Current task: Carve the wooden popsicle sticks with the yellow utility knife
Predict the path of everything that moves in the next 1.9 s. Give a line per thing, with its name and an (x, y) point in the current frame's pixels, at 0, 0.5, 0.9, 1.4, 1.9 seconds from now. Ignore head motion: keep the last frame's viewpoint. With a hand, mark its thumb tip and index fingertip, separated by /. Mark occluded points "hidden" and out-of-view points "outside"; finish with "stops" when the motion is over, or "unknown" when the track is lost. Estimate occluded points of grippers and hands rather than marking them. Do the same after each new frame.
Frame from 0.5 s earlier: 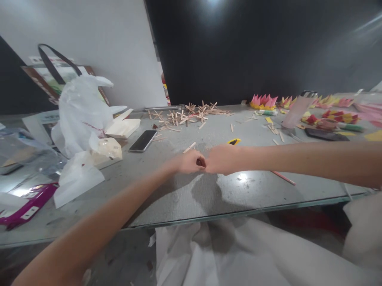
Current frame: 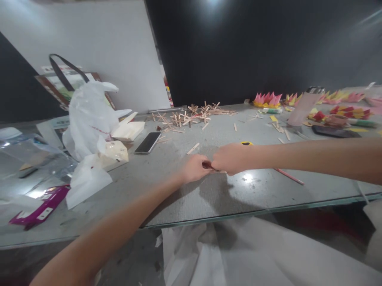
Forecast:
wooden popsicle stick: (213, 169) (218, 178) (218, 178) (213, 174) (219, 179)
left hand: (215, 172)/(213, 172) (214, 172)/(215, 166) (203, 166)/(217, 168) (201, 177)/(210, 181) (204, 183)/(219, 184)
right hand: (227, 167)/(225, 174) (230, 166)/(231, 170) stops

